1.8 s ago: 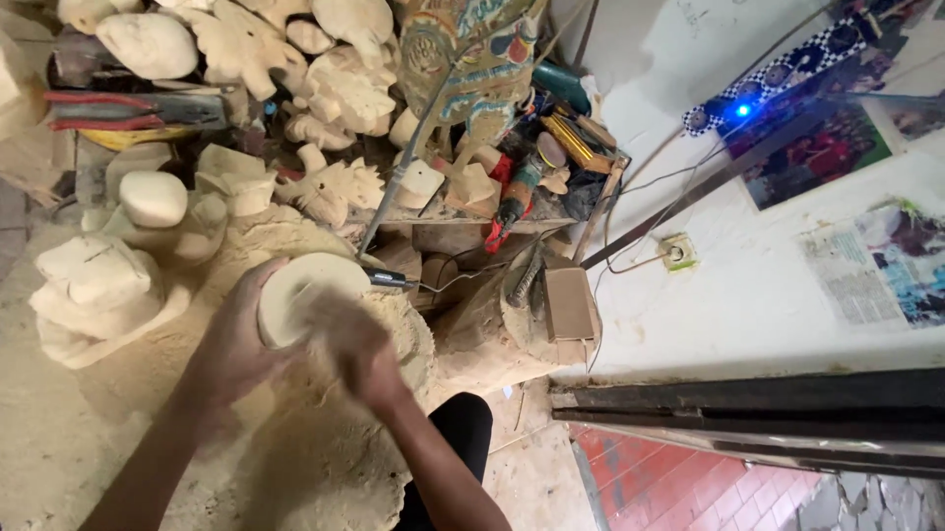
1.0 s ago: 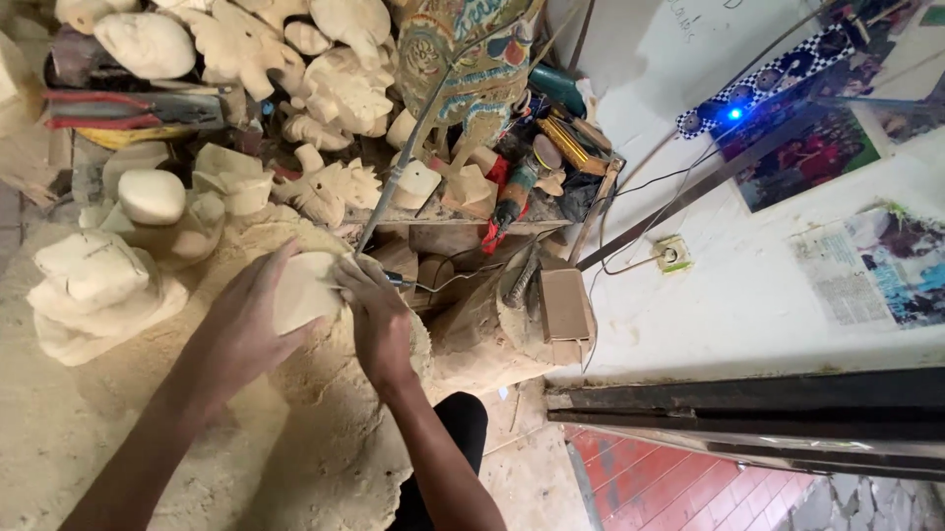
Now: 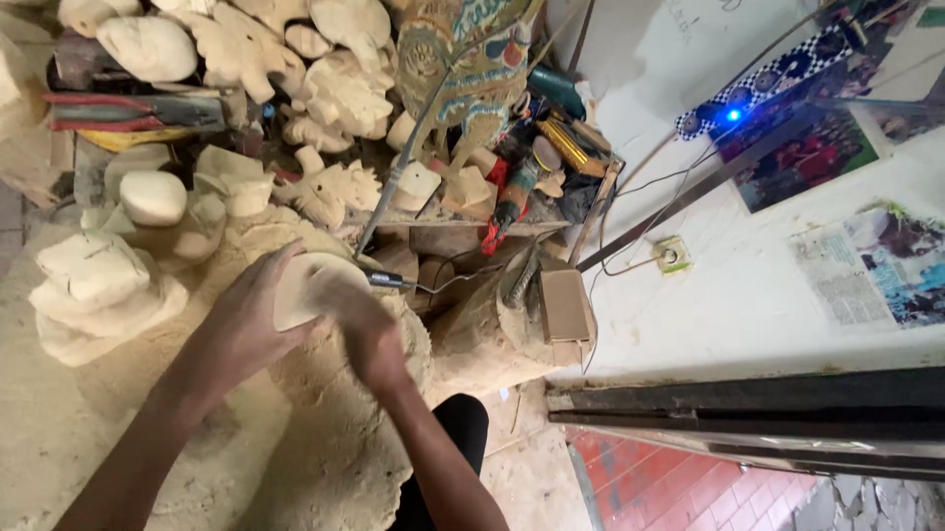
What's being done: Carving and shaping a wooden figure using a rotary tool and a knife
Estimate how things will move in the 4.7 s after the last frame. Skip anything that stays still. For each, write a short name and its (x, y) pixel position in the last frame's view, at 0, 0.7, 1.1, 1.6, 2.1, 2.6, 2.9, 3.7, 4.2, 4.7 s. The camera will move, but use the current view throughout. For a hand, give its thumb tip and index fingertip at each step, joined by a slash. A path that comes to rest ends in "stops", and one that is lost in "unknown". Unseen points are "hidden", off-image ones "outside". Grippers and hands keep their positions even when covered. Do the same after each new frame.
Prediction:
pale carved wooden figure with flat oval base: (307, 289) (329, 278) (297, 280) (320, 283) (309, 289) (282, 277) (273, 272) (272, 324) (294, 308) (294, 308)
small gray-blue piece of sandpaper: hidden (289, 322) hidden hidden hidden (333, 338) stops
black corded rotary tool: (384, 279) (384, 279) (384, 279) (384, 279) (384, 279) (384, 279) (367, 276) (374, 293) stops
left hand: (312, 333)/(302, 245) (315, 333)/(303, 244) (292, 321)/(273, 232) (314, 336)/(298, 241) (313, 335)/(295, 240) (285, 306)/(254, 248) (276, 305)/(246, 250) (284, 291)/(245, 272) (304, 300)/(273, 251) (304, 347)/(282, 249)
right hand: (319, 305)/(311, 302) (316, 295)/(300, 294) (352, 340)/(339, 340) (323, 304)/(310, 300) (324, 308)/(311, 301) (381, 292)/(384, 278) (372, 293)/(380, 266) (387, 331)/(391, 291) (381, 322)/(383, 302) (386, 315)/(379, 304)

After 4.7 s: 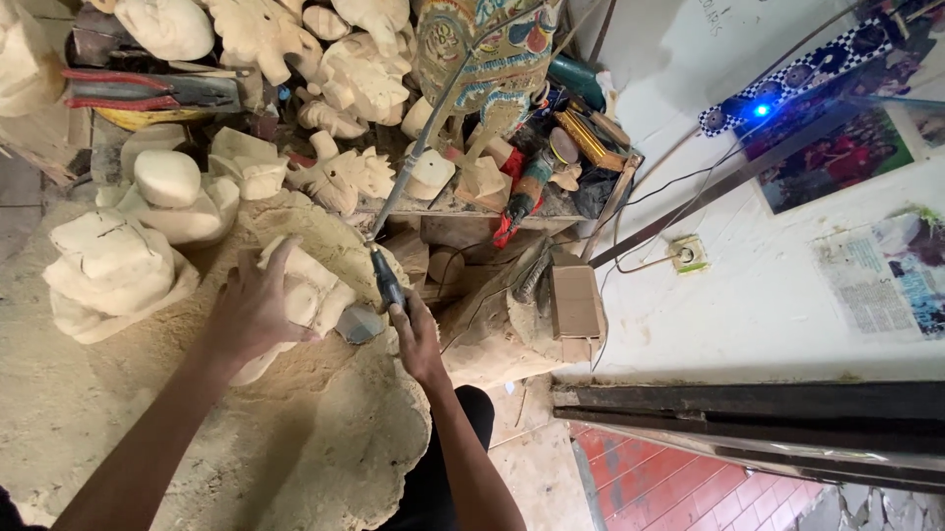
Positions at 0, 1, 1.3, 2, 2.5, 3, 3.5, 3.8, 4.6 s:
pale carved wooden figure with flat oval base: (304, 295) (294, 272) (297, 273) (295, 268) (292, 266) stops
black corded rotary tool: (388, 283) (349, 288) (346, 288) (346, 286) (346, 288) (344, 287) (332, 295) stops
left hand: (313, 334)/(294, 235) (318, 312)/(269, 216) (322, 314)/(271, 222) (318, 308)/(264, 218) (315, 306)/(257, 214) stops
right hand: (396, 305)/(389, 294) (344, 299)/(350, 275) (340, 292)/(350, 275) (343, 294)/(348, 276) (344, 294)/(350, 277) (341, 294)/(348, 276) (332, 298)/(336, 280) stops

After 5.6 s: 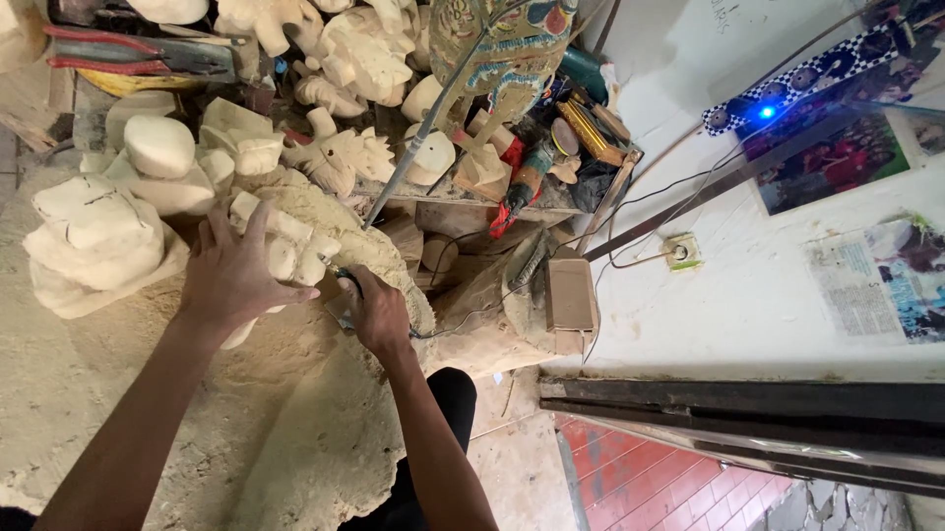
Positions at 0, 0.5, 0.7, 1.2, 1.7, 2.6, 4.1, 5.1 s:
left hand: (309, 296)/(269, 206) (309, 298)/(268, 207) (307, 301)/(269, 210) (314, 298)/(303, 211) stops
right hand: (339, 279)/(344, 275) (336, 287)/(343, 276) (342, 282)/(347, 277) (348, 276)/(351, 267) (355, 269)/(356, 260) (346, 271)/(347, 271) (342, 272)/(342, 266) (333, 285)/(336, 279)

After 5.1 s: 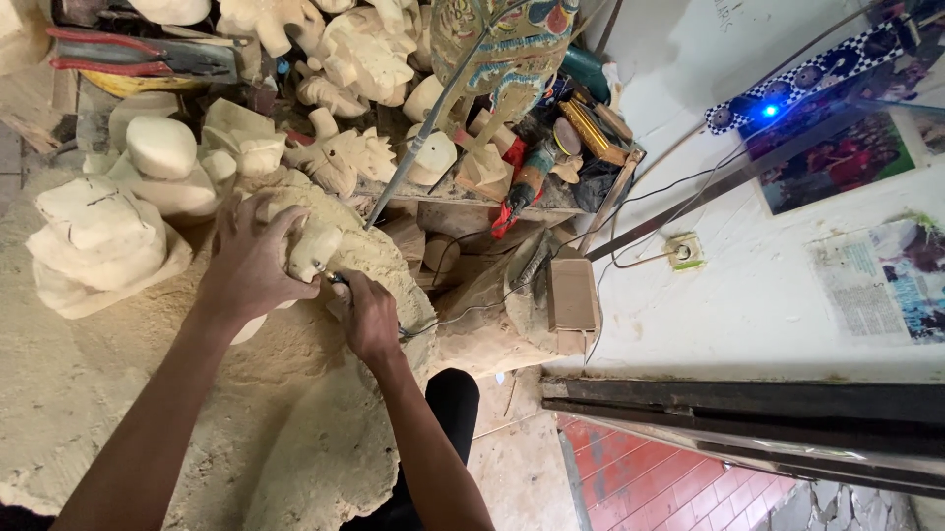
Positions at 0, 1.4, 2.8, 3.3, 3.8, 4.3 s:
right hand: (333, 282)/(335, 276) (340, 268)/(345, 260) (325, 290)/(330, 291) stops

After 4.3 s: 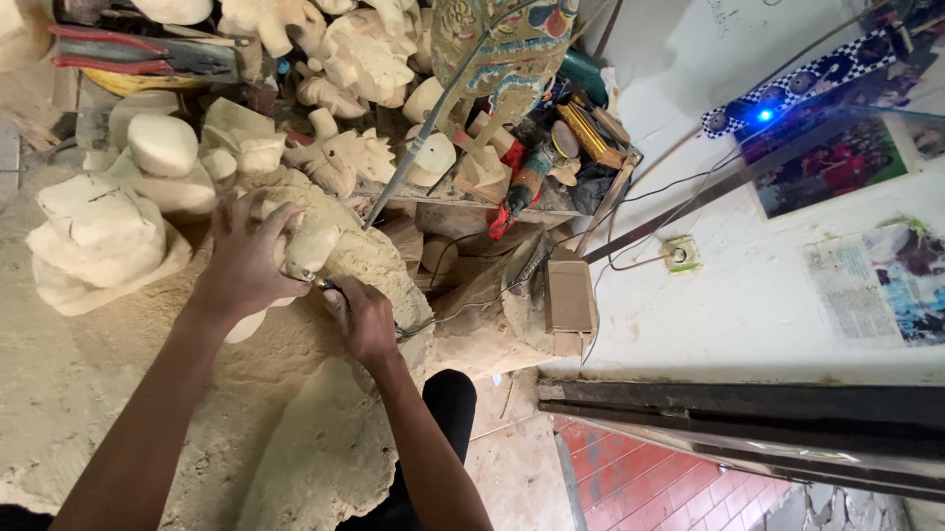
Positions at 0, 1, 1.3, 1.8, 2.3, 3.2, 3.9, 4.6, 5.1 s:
black corded rotary tool: (334, 289) (351, 270) (350, 272) (351, 269) (349, 272) (349, 274) (344, 282) (344, 284) (350, 272)
right hand: (325, 291)/(333, 291) (344, 269)/(348, 262) (342, 270)/(345, 262) (346, 270)/(347, 261) (343, 270)/(346, 263) (341, 275)/(346, 267) (337, 279)/(341, 274) (333, 282)/(340, 277) (343, 269)/(347, 263)

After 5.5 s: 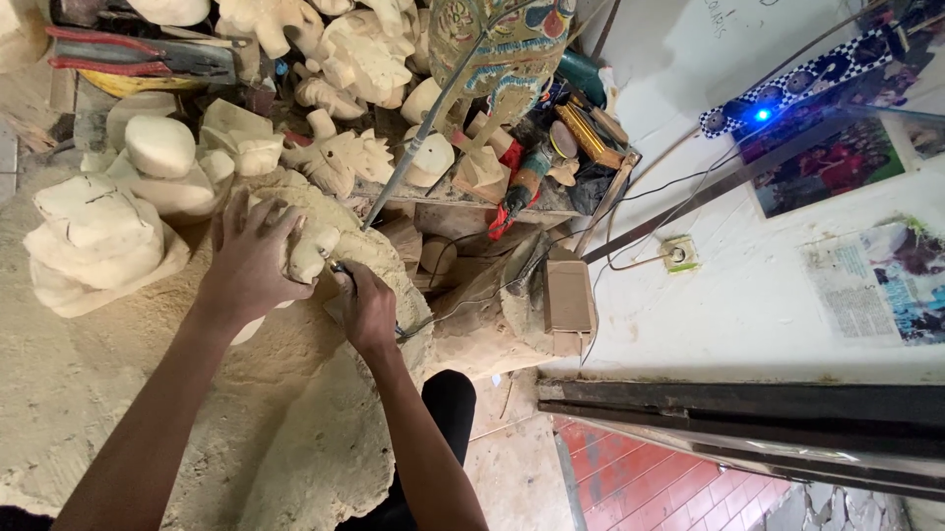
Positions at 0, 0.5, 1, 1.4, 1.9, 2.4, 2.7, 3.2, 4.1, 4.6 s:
black corded rotary tool: (341, 271) (347, 273) (364, 278) (355, 282) (353, 288) (352, 288) (356, 281) (363, 274) (353, 289) (350, 294)
left hand: (309, 289)/(302, 213) (315, 283)/(308, 218) (327, 290)/(309, 225) stops
right hand: (337, 271)/(340, 263) (334, 271)/(341, 267) (344, 268)/(355, 270) (336, 274)/(347, 281) (336, 278)/(347, 292) (334, 278)/(350, 297) (335, 270)/(348, 279) (348, 265)/(353, 267) (332, 278)/(346, 292) (330, 283)/(345, 295)

